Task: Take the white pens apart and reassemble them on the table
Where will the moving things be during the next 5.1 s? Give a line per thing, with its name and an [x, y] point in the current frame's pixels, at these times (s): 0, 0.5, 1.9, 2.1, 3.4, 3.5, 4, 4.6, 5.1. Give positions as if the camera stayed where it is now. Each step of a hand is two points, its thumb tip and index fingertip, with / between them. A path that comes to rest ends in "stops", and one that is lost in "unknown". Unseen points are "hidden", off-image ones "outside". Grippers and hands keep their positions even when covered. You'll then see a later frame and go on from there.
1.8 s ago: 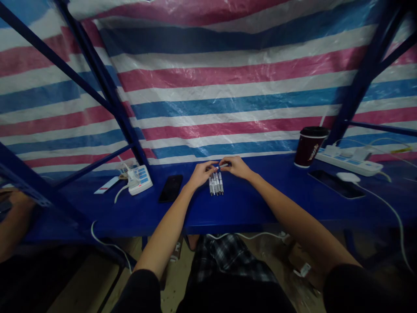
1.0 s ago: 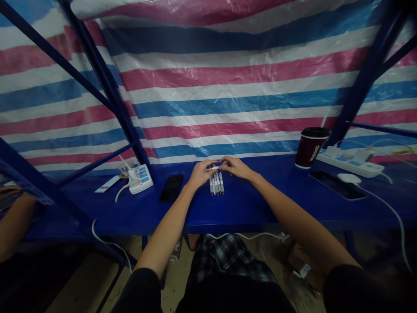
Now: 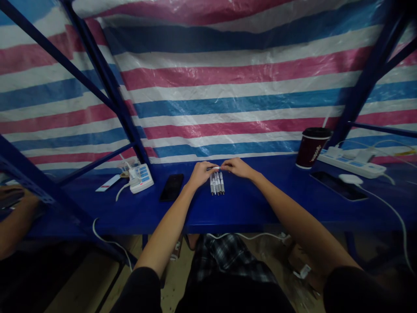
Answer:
white pen: [217, 168] [214, 163] [215, 167] [214, 162] [208, 183] stops
white pen: [222, 183] [222, 183] [222, 183] [222, 183] [233, 174] [233, 167] [221, 167] [217, 167] [215, 166]
left hand: [218, 169]/[220, 167] [214, 160]/[210, 147] [212, 160]/[207, 145] [208, 156]/[201, 142] [208, 171]/[204, 168] [206, 166]/[202, 163] [220, 168]/[221, 166] [217, 168]/[218, 170] [214, 166]/[216, 167]
right hand: [221, 168]/[221, 170] [217, 170]/[218, 174] [217, 171]/[218, 175] [217, 167]/[216, 172] [226, 171]/[230, 176] [226, 165]/[227, 170] [223, 163]/[225, 173] [221, 166]/[223, 171] [219, 163]/[221, 167]

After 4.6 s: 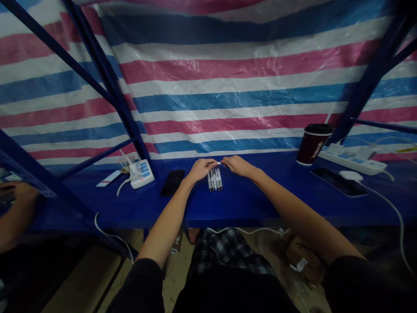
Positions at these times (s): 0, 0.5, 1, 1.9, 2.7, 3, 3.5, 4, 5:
thin dark pen refill: hidden hidden hidden [222, 157] [222, 156] [223, 155] [219, 154] [224, 152] [223, 168]
left hand: [218, 164]/[218, 166] [215, 161]/[217, 163] [215, 161]/[217, 159] [214, 162]/[221, 158] [213, 161]/[218, 159] [214, 161]/[218, 159] [215, 159]/[217, 157] [220, 164]/[222, 156] [217, 162]/[220, 154]
right hand: [222, 162]/[224, 167] [220, 159]/[222, 163] [222, 159]/[223, 157] [225, 160]/[224, 155] [231, 155]/[226, 155] [234, 151]/[228, 151] [234, 145]/[233, 144] [226, 150]/[227, 150] [220, 161]/[222, 162]

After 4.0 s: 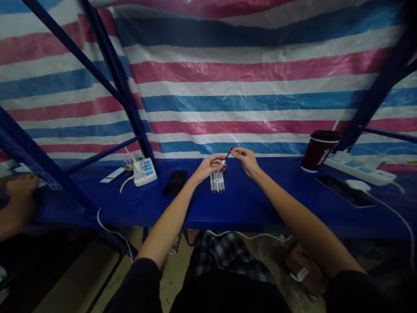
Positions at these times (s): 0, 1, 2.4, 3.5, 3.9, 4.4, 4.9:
white pen: [222, 165] [222, 168] [226, 173] [217, 161] [217, 162] [223, 165] [223, 164]
thin dark pen refill: [229, 154] [227, 170] [230, 156] [227, 159] [227, 160] hidden hidden
right hand: [231, 153]/[231, 152] [224, 163]/[226, 164] [232, 151]/[235, 153] [234, 159]/[232, 156] [233, 161]/[231, 159] [226, 167]/[224, 164] [225, 165]/[226, 165]

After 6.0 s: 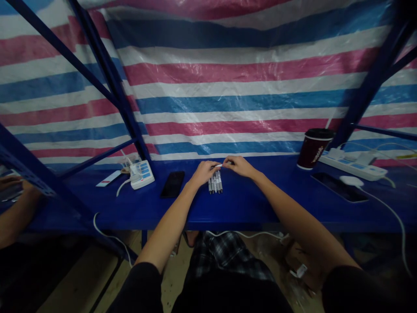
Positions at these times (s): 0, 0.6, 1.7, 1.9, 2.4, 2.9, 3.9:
white pen: [218, 166] [214, 160] [207, 183] stops
white pen: [220, 182] [220, 182] [222, 180] [228, 181] [232, 167] [225, 167] [219, 164]
left hand: [221, 167]/[223, 165] [214, 156]/[211, 144] [209, 173]/[207, 168] [208, 171]/[206, 168] [210, 165]/[207, 157] [221, 168]/[225, 165] [219, 165]/[221, 164]
right hand: [223, 165]/[224, 167] [218, 167]/[220, 172] [221, 180]/[228, 182] [224, 176]/[233, 179] [225, 167]/[229, 171] [224, 164]/[227, 174] [223, 161]/[223, 160]

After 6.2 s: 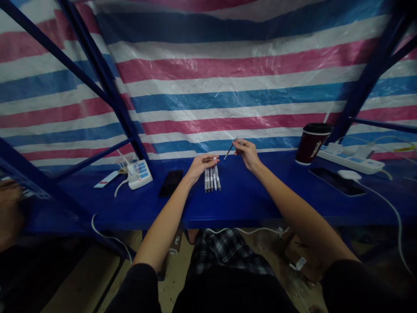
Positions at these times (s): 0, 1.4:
thin dark pen refill: [230, 149] [221, 169]
right hand: [231, 144]/[232, 146] [218, 162]/[221, 161]

